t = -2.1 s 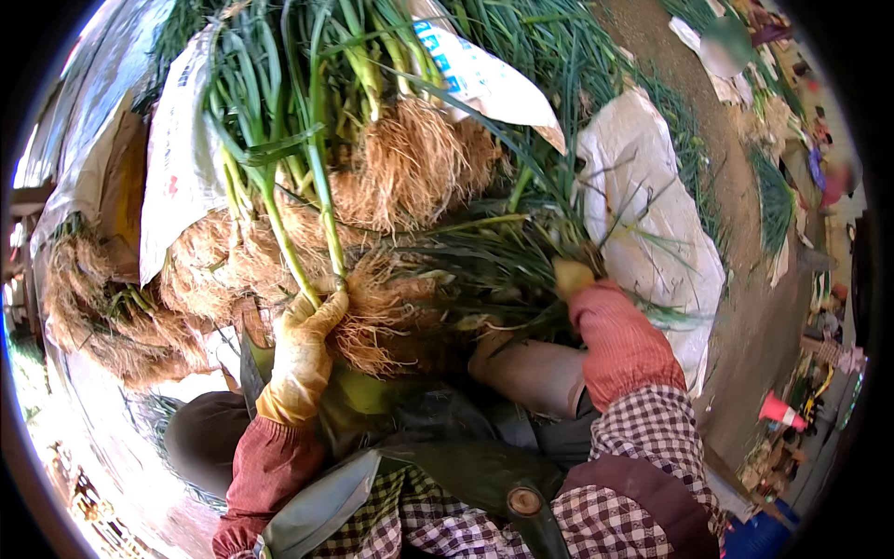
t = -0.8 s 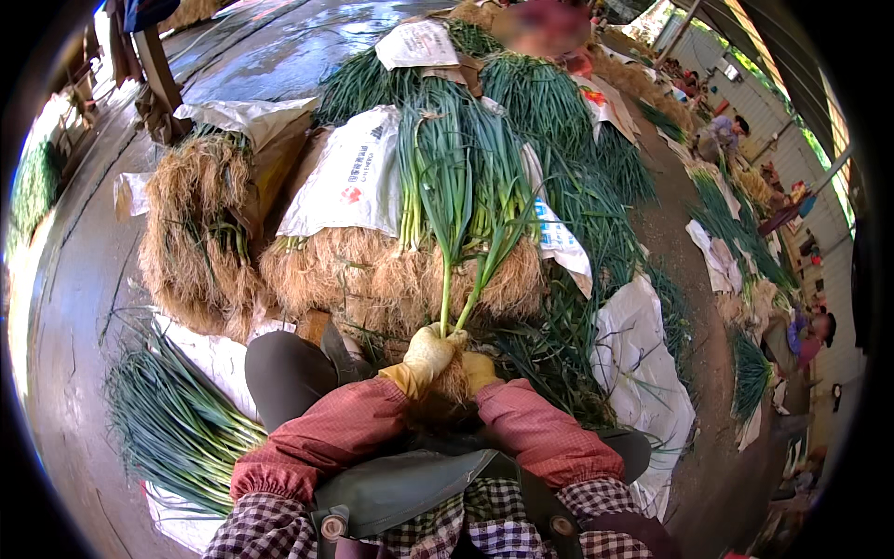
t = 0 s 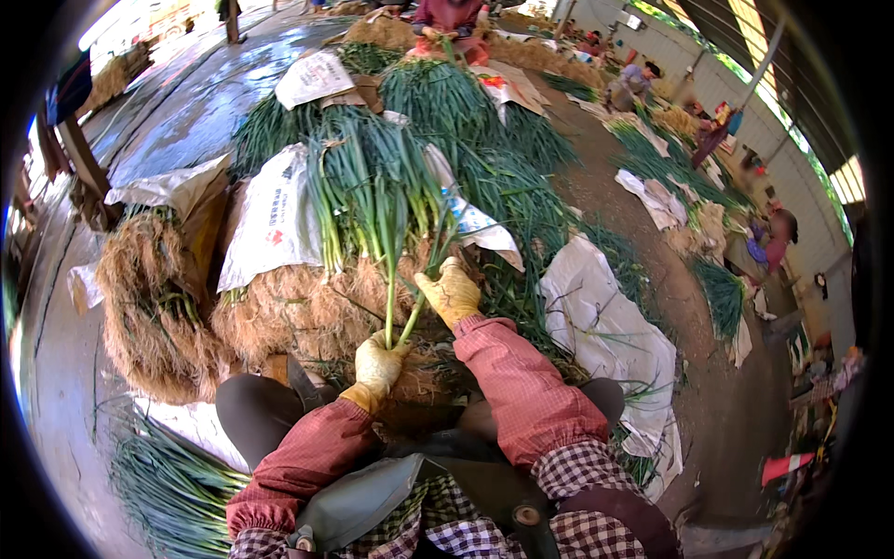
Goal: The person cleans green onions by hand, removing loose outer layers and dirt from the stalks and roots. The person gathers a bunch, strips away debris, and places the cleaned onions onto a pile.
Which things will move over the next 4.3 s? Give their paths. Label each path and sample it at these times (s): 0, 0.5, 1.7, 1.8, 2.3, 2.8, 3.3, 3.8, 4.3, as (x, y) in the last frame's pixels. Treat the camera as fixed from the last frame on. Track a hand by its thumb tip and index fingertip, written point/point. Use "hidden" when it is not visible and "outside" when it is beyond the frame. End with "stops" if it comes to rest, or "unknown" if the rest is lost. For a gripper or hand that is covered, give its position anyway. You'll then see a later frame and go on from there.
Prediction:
bunch of green onions: (402, 266) (376, 247) (338, 241) (335, 249) (324, 252) (337, 261) (350, 252) (336, 257) (343, 255)
left hand: (411, 343)/(403, 345) (388, 329)/(395, 325) (361, 303)/(366, 320) (361, 303)/(367, 319) (352, 305)/(360, 304) (371, 306)/(379, 306) (367, 313)/(377, 318) (350, 317)/(355, 324) (371, 313)/(373, 322)
right hand: (427, 274)/(446, 274) (373, 294)/(378, 296) (414, 304)/(416, 303) (402, 274)/(402, 271) (388, 252)/(389, 259) (384, 284)/(386, 288) (384, 269)/(384, 263) (382, 364)/(390, 362) (381, 266)/(398, 264)

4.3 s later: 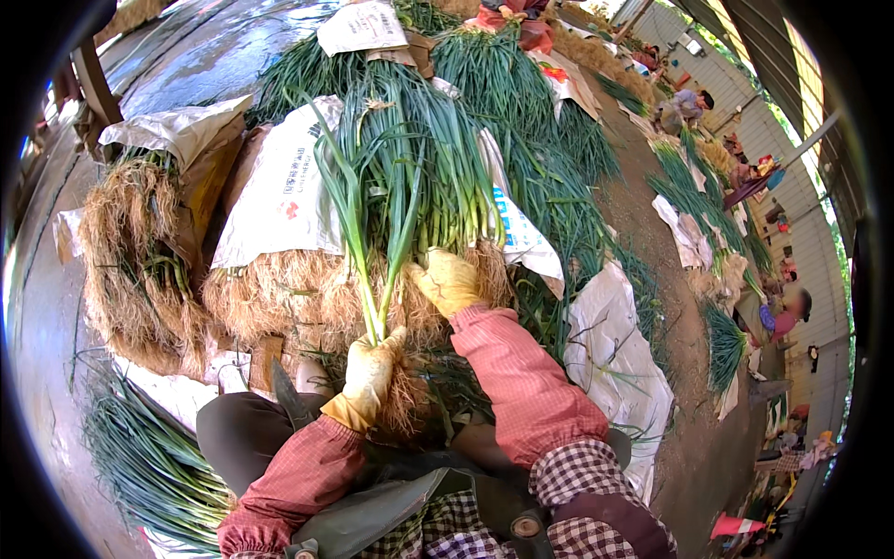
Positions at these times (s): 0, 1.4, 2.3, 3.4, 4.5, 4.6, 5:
bunch of green onions: (373, 252) (379, 254) (389, 264) (365, 260) (379, 255) (388, 255) (381, 261)
left hand: (396, 328)/(396, 338) (408, 335)/(402, 322) (379, 325)/(390, 311) (395, 334)/(399, 320) (409, 332)/(408, 327) (410, 332)/(412, 330) (392, 326)/(399, 338)
right hand: (413, 267)/(431, 266) (417, 296)/(411, 302) (383, 360)/(393, 358) (399, 302)/(388, 292) (441, 320)/(435, 323) (423, 321)/(416, 328) (474, 384)/(475, 376)

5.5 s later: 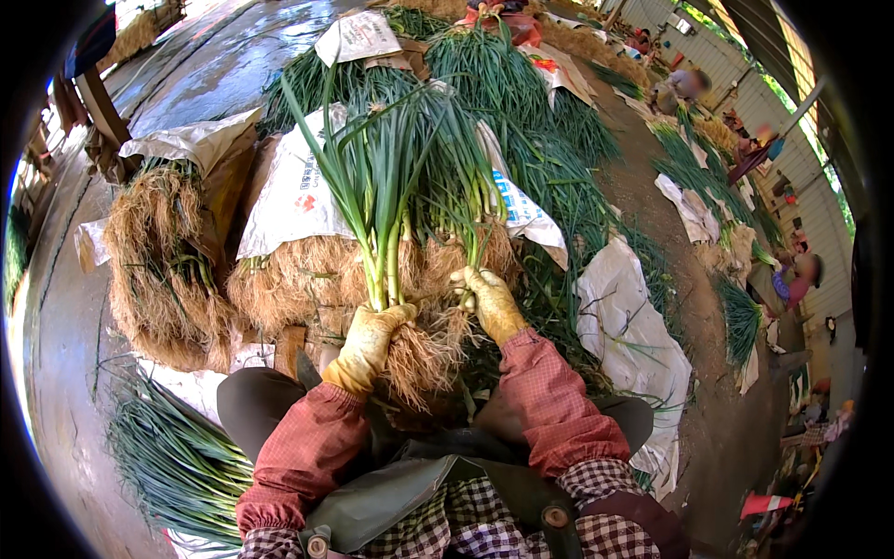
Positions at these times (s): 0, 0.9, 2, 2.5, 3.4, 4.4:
right hand: (463, 270)/(453, 278) (546, 319)/(526, 320) (437, 274)/(454, 253) (434, 264)/(435, 269) (533, 269)/(529, 270) (430, 244)/(414, 260)

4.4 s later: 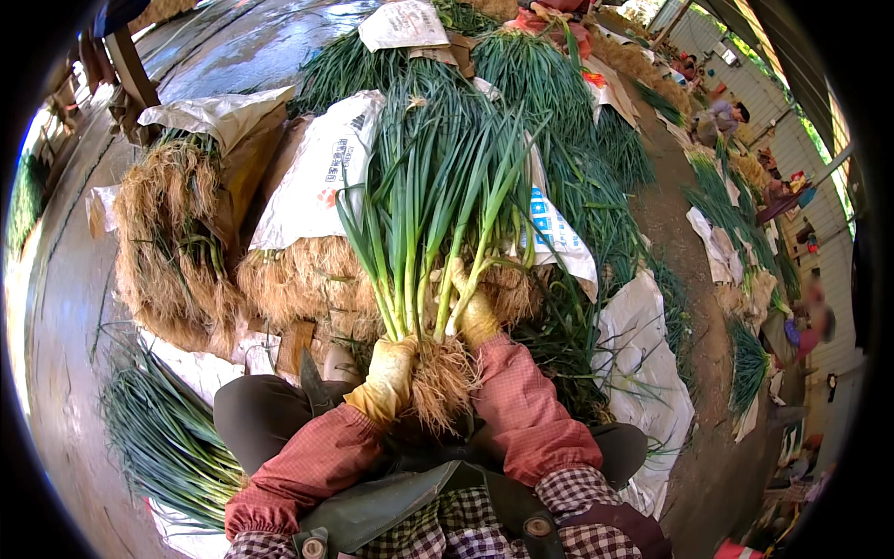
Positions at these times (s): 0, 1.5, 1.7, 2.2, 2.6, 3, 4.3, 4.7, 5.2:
bunch of green onions: (419, 252) (435, 251) (435, 249) (435, 250) (432, 252) (436, 254) (446, 246) (444, 256) (451, 263)
left hand: (417, 333)/(422, 330) (440, 334)/(443, 340) (432, 327)/(436, 332) (437, 325)/(442, 333) (425, 323)/(435, 327) (441, 329)/(448, 326) (446, 330)/(456, 331) (452, 349)/(455, 345) (452, 347)/(450, 349)
right hand: (464, 261)/(444, 274) (448, 296)/(459, 306) (444, 303)/(453, 313) (451, 303)/(456, 306) (449, 308)/(460, 318) (475, 328)/(475, 307) (472, 307)/(462, 307) (461, 321)/(461, 326) (464, 361)/(471, 356)

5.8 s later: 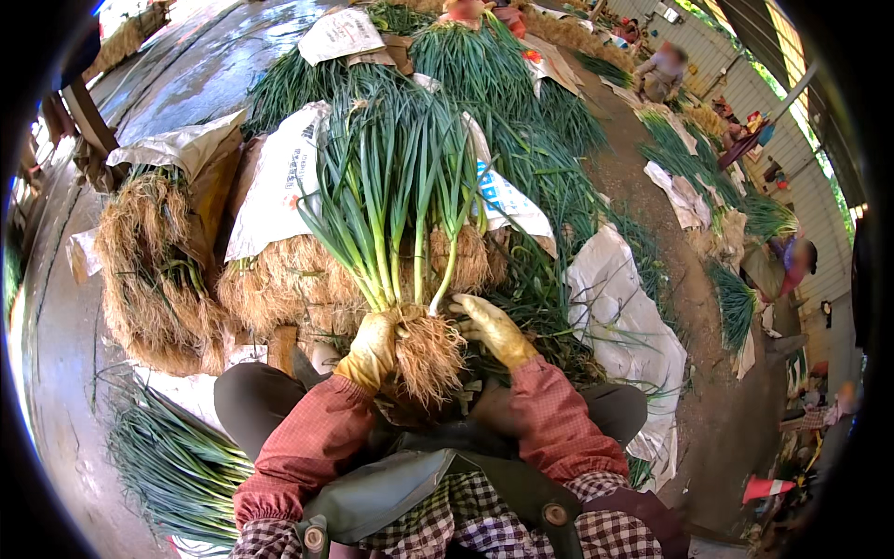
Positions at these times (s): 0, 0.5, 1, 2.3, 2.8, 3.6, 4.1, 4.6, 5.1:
bunch of green onions: (394, 238) (386, 242) (403, 228) (373, 235) (378, 233) (385, 234) (393, 233) (379, 236) (385, 235)
left hand: (410, 310)/(417, 311) (414, 317)/(425, 315) (395, 321)/(409, 303) (402, 320)/(428, 318) (420, 320)/(428, 311) (425, 317)/(428, 313) (423, 315)/(425, 312) (421, 325)/(423, 318) (416, 314)/(428, 301)
right hand: (461, 307)/(457, 305) (419, 289)/(420, 307) (409, 265)/(399, 250) (424, 266)/(409, 276) (483, 267)/(484, 273) (423, 270)/(443, 267) (494, 199)/(492, 212) (402, 245)/(403, 246) (567, 260)/(577, 241)

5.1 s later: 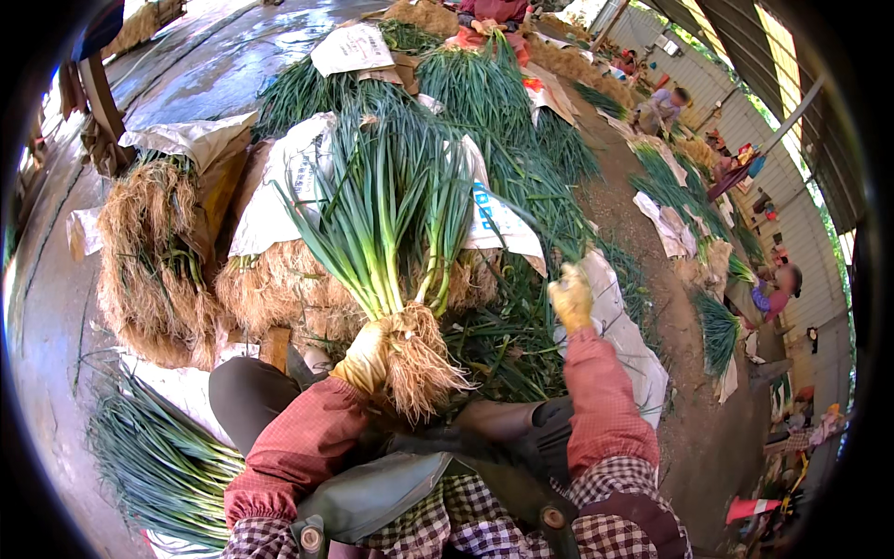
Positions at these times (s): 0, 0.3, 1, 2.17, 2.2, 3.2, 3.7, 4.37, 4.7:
left hand: (411, 321)/(423, 310) (380, 318)/(398, 306) (403, 309)/(411, 303) (390, 314)/(396, 309) (392, 316)/(399, 311) (407, 319)/(410, 314) (408, 316)/(409, 312) (403, 315)/(411, 312) (412, 320)/(414, 323)
right hand: (555, 279)/(565, 262) (438, 255)/(426, 230) (485, 377)/(490, 375) (480, 289)/(479, 288) (469, 290)/(470, 288) (423, 300)/(414, 304) (426, 286)/(423, 293) (409, 298)/(402, 292) (414, 332)/(410, 334)

